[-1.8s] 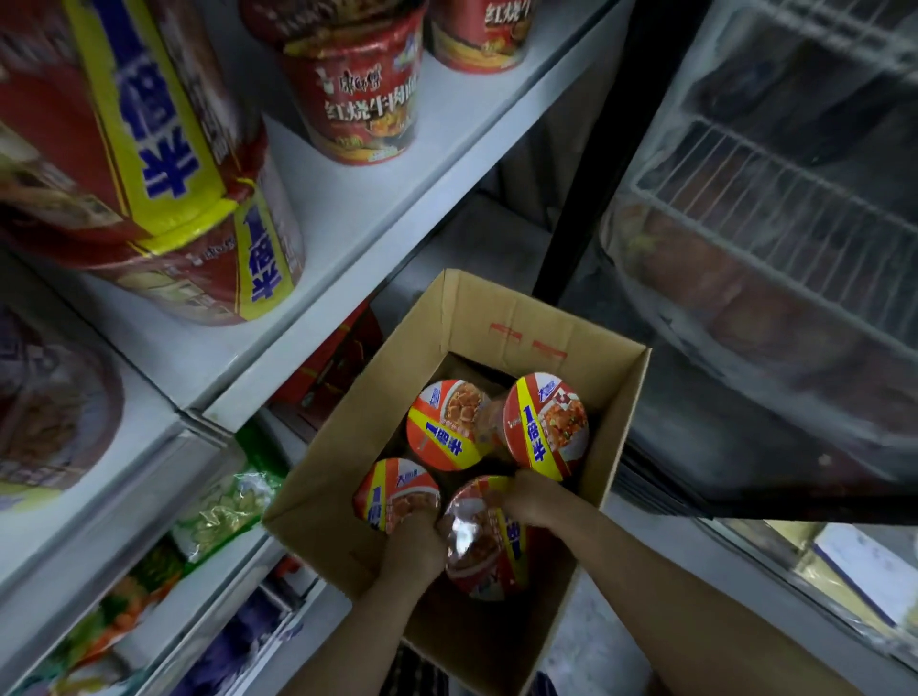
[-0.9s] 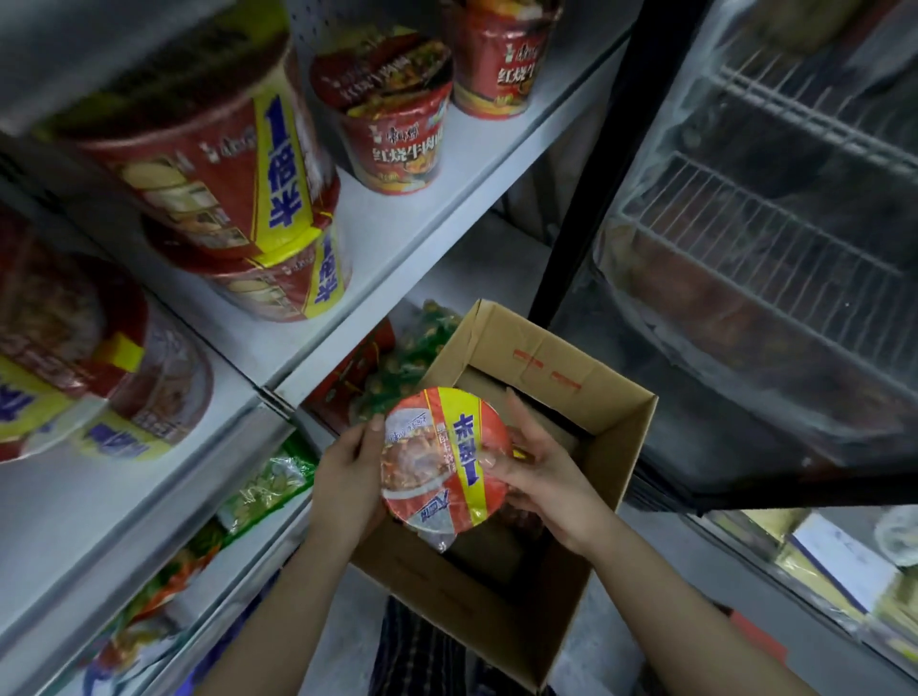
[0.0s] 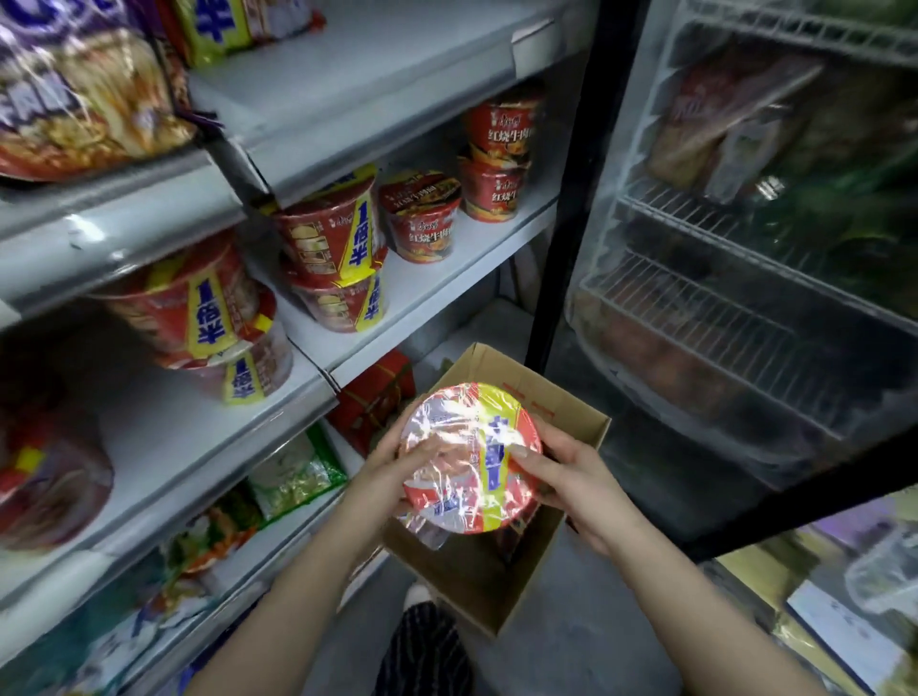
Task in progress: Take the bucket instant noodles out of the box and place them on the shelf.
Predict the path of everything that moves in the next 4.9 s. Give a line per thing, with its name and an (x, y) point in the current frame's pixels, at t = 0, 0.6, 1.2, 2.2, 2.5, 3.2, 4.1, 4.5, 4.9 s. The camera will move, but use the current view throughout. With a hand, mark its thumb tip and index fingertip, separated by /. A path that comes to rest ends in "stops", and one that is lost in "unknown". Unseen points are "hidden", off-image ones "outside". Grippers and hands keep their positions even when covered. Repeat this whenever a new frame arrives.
orange-red instant noodle bucket: (470, 458) (363, 504) outside outside outside outside stops
dark red instant noodle bucket: (518, 482) (518, 482) (518, 482) (518, 482) (518, 482) (518, 482) (518, 482) (498, 536) (494, 543)
left hand: (446, 439)/(429, 401) (237, 514)/(286, 493) outside outside outside outside (473, 532)/(467, 534) (496, 526)/(492, 537) (506, 530)/(507, 525)
right hand: (509, 451)/(507, 416) (396, 466)/(381, 443) outside outside outside outside/(101, 661) (514, 485)/(517, 488) (483, 475)/(491, 480) (475, 493)/(502, 495)

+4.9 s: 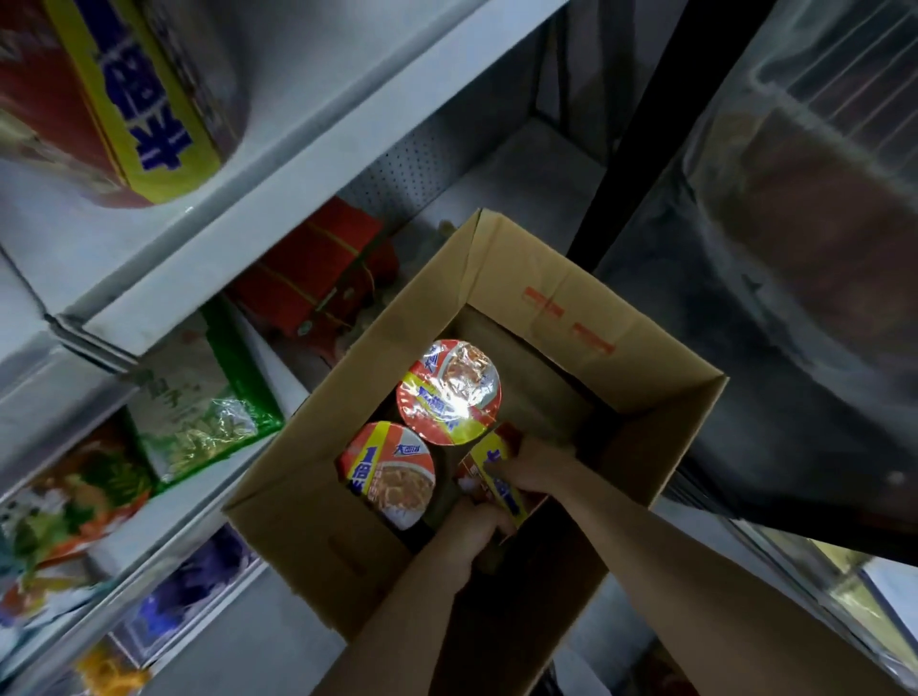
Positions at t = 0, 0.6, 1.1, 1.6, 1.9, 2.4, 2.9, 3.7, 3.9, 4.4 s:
dark red instant noodle bucket: (499, 476) (484, 523) (325, 664) outside outside outside hidden outside hidden outside
left hand: (516, 535)/(518, 511) (419, 480)/(410, 479) (63, 625)/(203, 668) unknown
right hand: (473, 461)/(515, 449) (413, 423)/(454, 411) (329, 648)/(357, 486) unknown

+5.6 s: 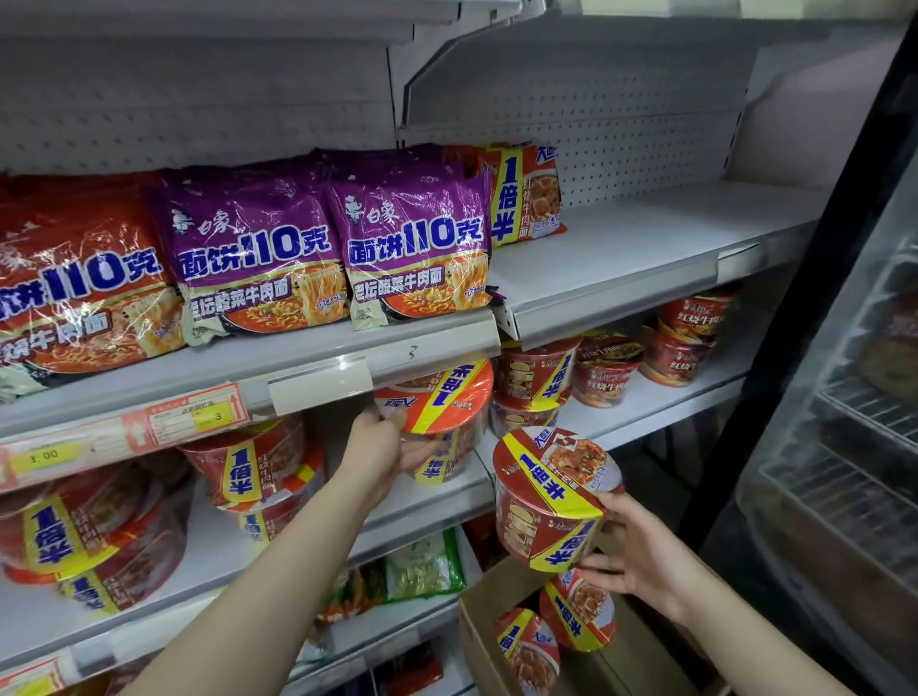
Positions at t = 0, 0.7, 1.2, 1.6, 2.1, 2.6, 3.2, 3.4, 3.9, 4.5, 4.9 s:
dark red instant noodle bucket: (552, 497) (526, 443) (468, 419) (453, 408) (442, 404) (437, 404) stops
orange-red instant noodle bucket: (435, 409) (390, 474) (369, 496) (370, 500) (361, 505) (372, 492) (420, 538) (393, 525) (145, 665) outside outside
left hand: (409, 410)/(413, 405) (356, 492)/(362, 485) (338, 514)/(346, 509) (338, 517)/(343, 510) (327, 521)/(332, 513) (335, 504)/(342, 497) (372, 537)/(377, 541) (363, 538)/(368, 552) outside outside outside
right hand: (595, 494)/(578, 496) (560, 449)/(550, 444) (492, 415)/(490, 407) (462, 395)/(470, 401) (475, 422)/(478, 380) (468, 429)/(475, 403) (446, 505)/(447, 509) (421, 501)/(421, 506) (185, 651)/(201, 640) outside outside

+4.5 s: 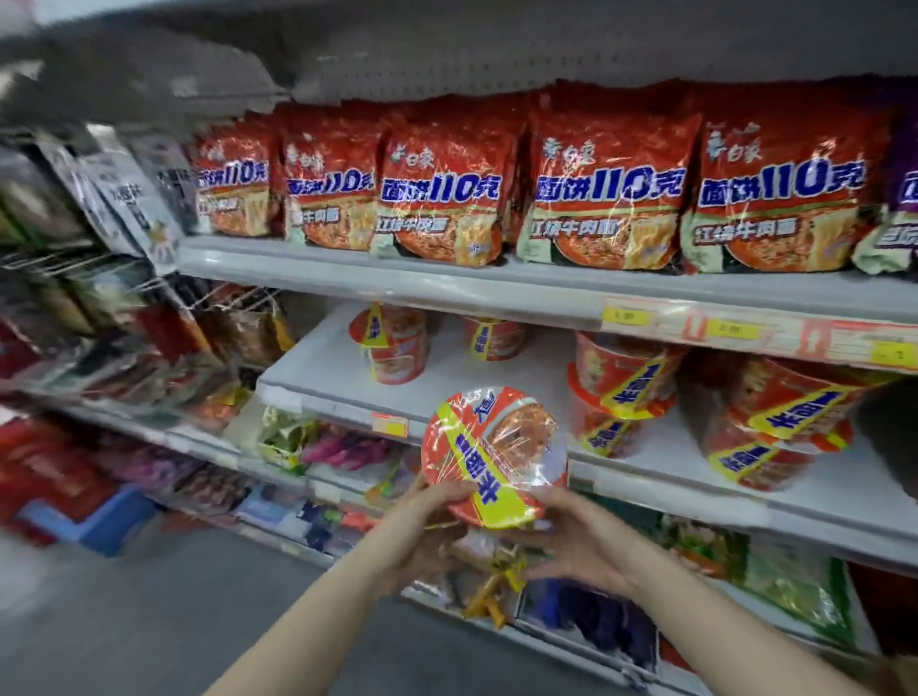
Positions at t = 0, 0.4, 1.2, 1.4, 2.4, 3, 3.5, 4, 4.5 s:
orange-red instant noodle bucket: (493, 459) (480, 359) (474, 326) (453, 349) stops
left hand: (477, 495)/(471, 490) (457, 376)/(459, 394) (479, 351)/(476, 362) (481, 363)/(464, 387) outside outside outside outside outside
right hand: (521, 500)/(502, 488) (489, 413)/(492, 395) (502, 416)/(517, 392) (513, 448)/(533, 432) outside outside outside outside outside

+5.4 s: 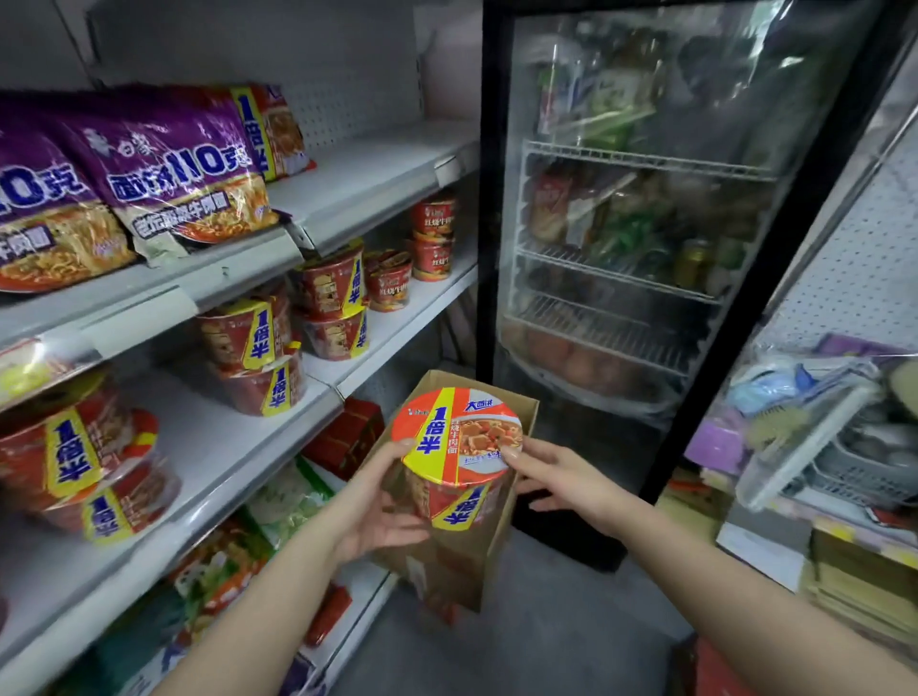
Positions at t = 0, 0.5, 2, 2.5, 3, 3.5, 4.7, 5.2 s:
orange-red instant noodle bucket: (458, 452) (244, 606) outside outside outside outside hidden hidden
left hand: (421, 438)/(410, 451) (192, 590)/(262, 547) outside outside outside outside (452, 468)/(450, 468) (437, 419)/(437, 424)
right hand: (500, 444)/(493, 438) (327, 559)/(358, 522) outside outside outside outside (496, 442)/(508, 444) (484, 403)/(496, 412)

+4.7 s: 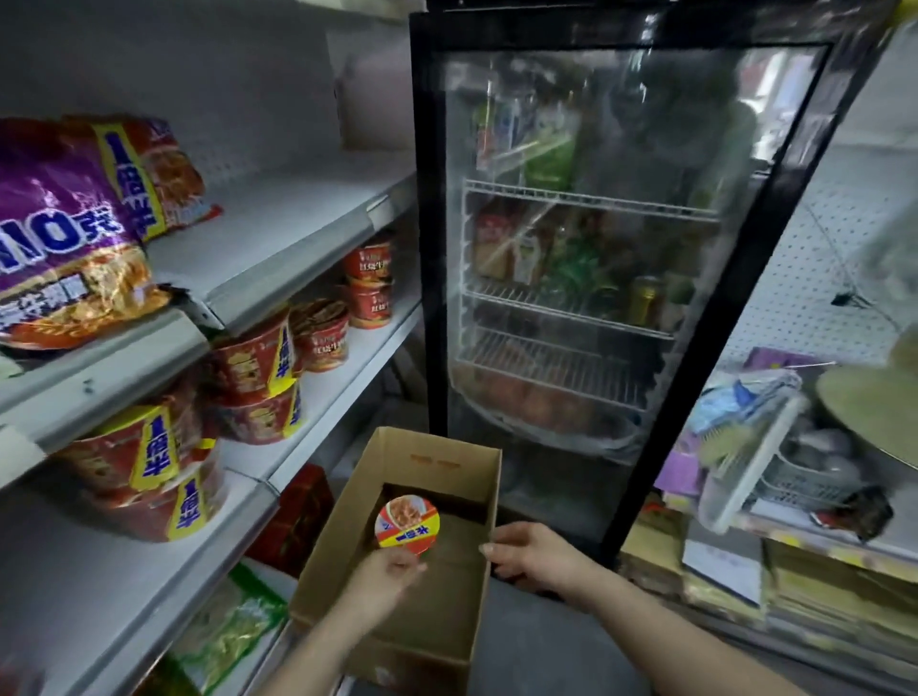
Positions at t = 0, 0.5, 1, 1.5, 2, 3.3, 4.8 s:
orange-red instant noodle bucket: (407, 525) (407, 525) (407, 525) (411, 523) (419, 471) (380, 529) hidden
left hand: (424, 569)/(421, 568) (396, 496)/(396, 501) (398, 523)/(390, 529) (409, 542)/(397, 528) (418, 483)/(402, 462) (347, 545)/(349, 528) unknown
right hand: (475, 540)/(486, 531) (451, 478)/(463, 482) (431, 500)/(442, 499) (416, 511)/(433, 514) (433, 456)/(445, 463) (419, 521)/(396, 528) unknown

